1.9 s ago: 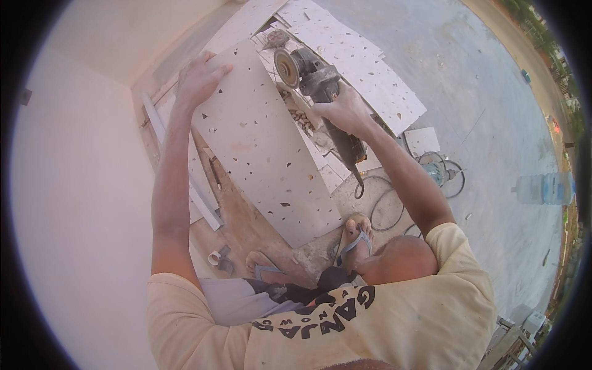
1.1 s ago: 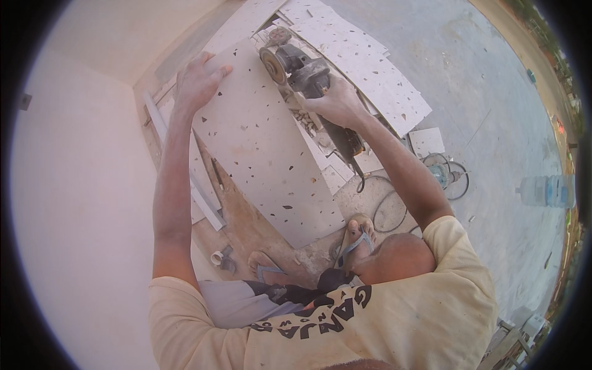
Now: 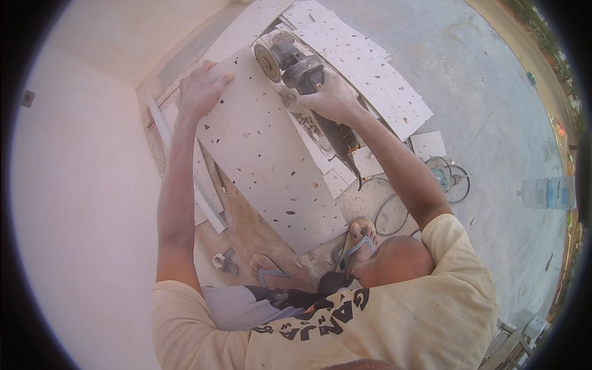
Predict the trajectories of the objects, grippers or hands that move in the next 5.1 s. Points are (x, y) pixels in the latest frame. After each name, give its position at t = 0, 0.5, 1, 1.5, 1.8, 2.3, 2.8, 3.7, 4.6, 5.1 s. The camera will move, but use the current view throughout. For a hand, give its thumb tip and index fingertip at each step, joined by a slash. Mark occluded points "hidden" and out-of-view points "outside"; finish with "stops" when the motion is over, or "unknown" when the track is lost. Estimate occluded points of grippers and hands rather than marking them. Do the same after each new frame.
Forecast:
long white speckled tile: (265, 154) (265, 154) (265, 155) (265, 155) (265, 155) (266, 155) (266, 157) (267, 167) (269, 172) (270, 165)
dark angle grinder: (320, 97) (319, 96) (317, 95) (317, 93) (314, 90) (312, 88) (325, 99) (363, 133) (372, 139) (369, 129)
left hand: (230, 76)/(218, 71) (228, 77)/(216, 69) (227, 77)/(216, 70) (229, 77)/(218, 71) (229, 78)/(218, 71) (230, 77)/(217, 70) (231, 77)/(219, 69) (232, 83)/(216, 74) (232, 86)/(216, 75) (268, 115)/(259, 97)
right hand: (303, 102)/(318, 87) (303, 102)/(317, 87) (302, 101)/(315, 87) (300, 98)/(315, 83) (298, 96)/(314, 82) (294, 92)/(310, 79) (309, 98)/(320, 89) (346, 115)/(351, 109) (356, 128)/(363, 126) (357, 125)/(362, 125)

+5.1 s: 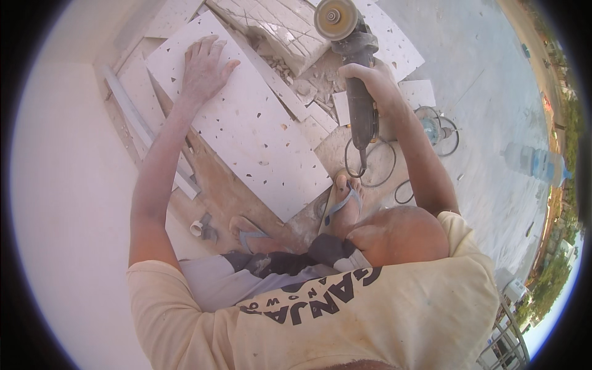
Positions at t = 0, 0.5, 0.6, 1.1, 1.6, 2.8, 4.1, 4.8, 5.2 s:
long white speckled tile: (240, 117) (234, 113) (234, 113) (234, 113) (234, 113) (239, 124) (218, 123) stops
dark angle grinder: (357, 76) (356, 68) (356, 67) (356, 64) (334, 51) (334, 30) (336, 25) (330, 25) (327, 25)
left hand: (236, 61)/(225, 41) (347, 141)/(343, 123) (351, 140)/(343, 124) (354, 125)/(361, 117) (350, 108)/(332, 95) (196, 113)/(209, 114) (183, 132)/(184, 146) (196, 144)/(189, 150) (200, 144)/(193, 149)
right hand: (344, 71)/(348, 71) (346, 58)/(344, 64) (347, 56)/(344, 62) (346, 53)/(341, 59) (322, 59)/(329, 52) (322, 32)/(333, 26) (327, 36)/(351, 23) outside outside

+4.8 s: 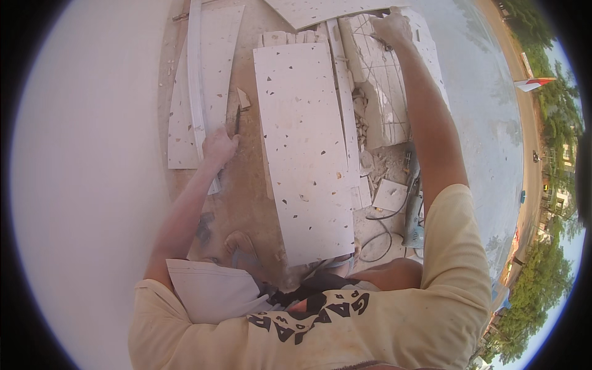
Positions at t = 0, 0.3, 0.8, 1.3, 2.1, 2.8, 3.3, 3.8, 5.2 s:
long white speckled tile: (305, 153) (305, 153) (305, 153) (305, 153) (309, 150) (575, 159) hidden hidden hidden
black pencil: (238, 123) (238, 125) (232, 110) (252, 115) (249, 127) outside outside hidden hidden
dusty tape measure: (385, 40) (381, 33) (376, 22) (280, 122) (263, 152) (251, 340) outside outside hidden
left hand: (238, 136)/(226, 135) (241, 138)/(230, 137) (233, 119)/(235, 122) (255, 112)/(264, 118) (259, 128)/(266, 132) (183, 335)/(218, 344) outside outside unknown
right hand: (374, 19)/(393, 12) (378, 35)/(394, 28) (367, 25)/(384, 17) (276, 137)/(286, 106) (335, 145)/(335, 157) unknown

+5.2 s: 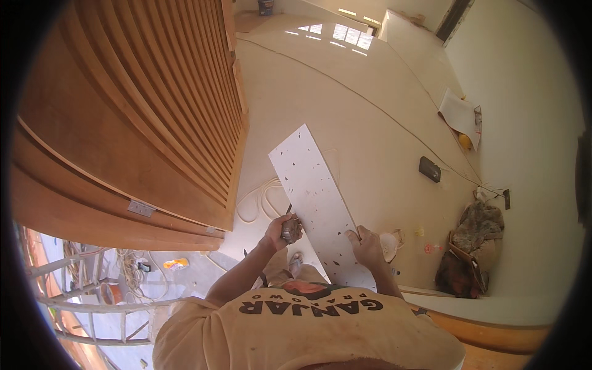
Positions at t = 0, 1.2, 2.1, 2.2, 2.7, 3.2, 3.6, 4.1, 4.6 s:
long white speckled tile: (319, 208) (309, 43) (228, 26) (219, 26) (186, 34) (163, 38) (142, 45) (127, 53) (118, 59)
black pencil: (287, 214) (287, 56) (220, 43) (214, 42) (183, 54) (161, 65) (149, 72) (130, 77) (121, 84)
dusty tape measure: (290, 230) (293, 63) (229, 43) (222, 42) (190, 52) (169, 62) (157, 67) (137, 73) (129, 78)
left hand: (290, 215)/(299, 216) (291, 56)/(296, 58) (223, 41)/(226, 41) (216, 41)/(219, 41) (184, 52)/(187, 51) (163, 63)/(166, 62) (151, 70)/(153, 69) (132, 76)/(134, 74) (124, 81)/(126, 80)
right hand: (349, 233)/(358, 239) (331, 48)/(335, 55) (243, 20)/(248, 22) (235, 19)/(240, 21) (196, 26)/(201, 27) (170, 30)/(174, 31) (147, 38)/(152, 38) (130, 47)/(134, 48) (120, 52)/(123, 53)

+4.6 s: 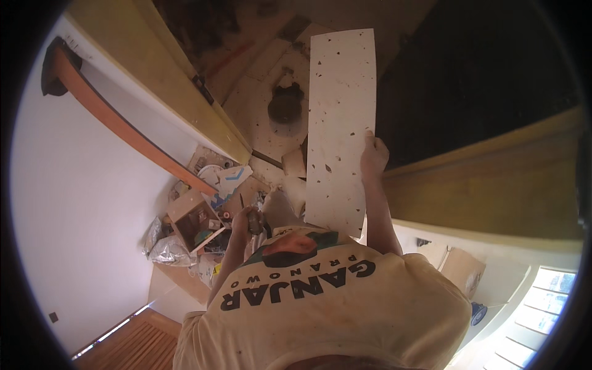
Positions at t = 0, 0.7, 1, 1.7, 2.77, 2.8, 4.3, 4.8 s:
long white speckled tile: (340, 131) (363, 68) (358, 48) (348, 17) (345, 28) (345, 30) (329, 40) (312, 42)
black pencil: (246, 190) (253, 124) (269, 103) (282, 49) (288, 44) (289, 45) (300, 60) (300, 60)
dusty tape measure: (254, 223) (259, 151) (274, 129) (286, 73) hidden hidden (292, 63) (292, 63)
left hand: (248, 204)/(256, 206) (257, 132)/(263, 135) (271, 112)/(275, 115) (284, 59)/(289, 62) (289, 51)/(286, 54) (289, 51)/(286, 55) (280, 37)/(280, 38) (279, 39)/(279, 41)
right hand: (369, 129)/(366, 147) (386, 68)/(381, 80) (377, 45)/(373, 54) (367, 12)/(363, 18) (359, 24)/(356, 26) (358, 25)/(355, 28) (337, 34)/(337, 38) (322, 35)/(321, 38)

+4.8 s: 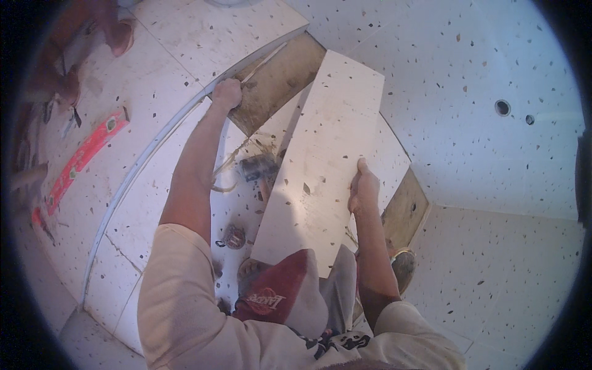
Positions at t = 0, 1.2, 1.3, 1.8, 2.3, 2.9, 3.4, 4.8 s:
long white speckled tile: (319, 162) (263, 111) (263, 109) (259, 105) (257, 100) (246, 98) stops
thin bent metal strip: (256, 68) (148, 198) (152, 199) stops
left hand: (235, 89)/(234, 90) (162, 249)/(156, 246) (158, 249)/(148, 246) (195, 177)/(190, 169) (215, 154)/(209, 147) (205, 143)/(198, 139) (209, 146)/(200, 143) (208, 147)/(199, 142)
right hand: (361, 161)/(351, 163) (304, 98)/(298, 100) (302, 98)/(296, 99) (300, 93)/(292, 95) (297, 91)/(286, 96) (287, 101)/(286, 104) (294, 116)/(293, 117) (290, 120)/(291, 120)

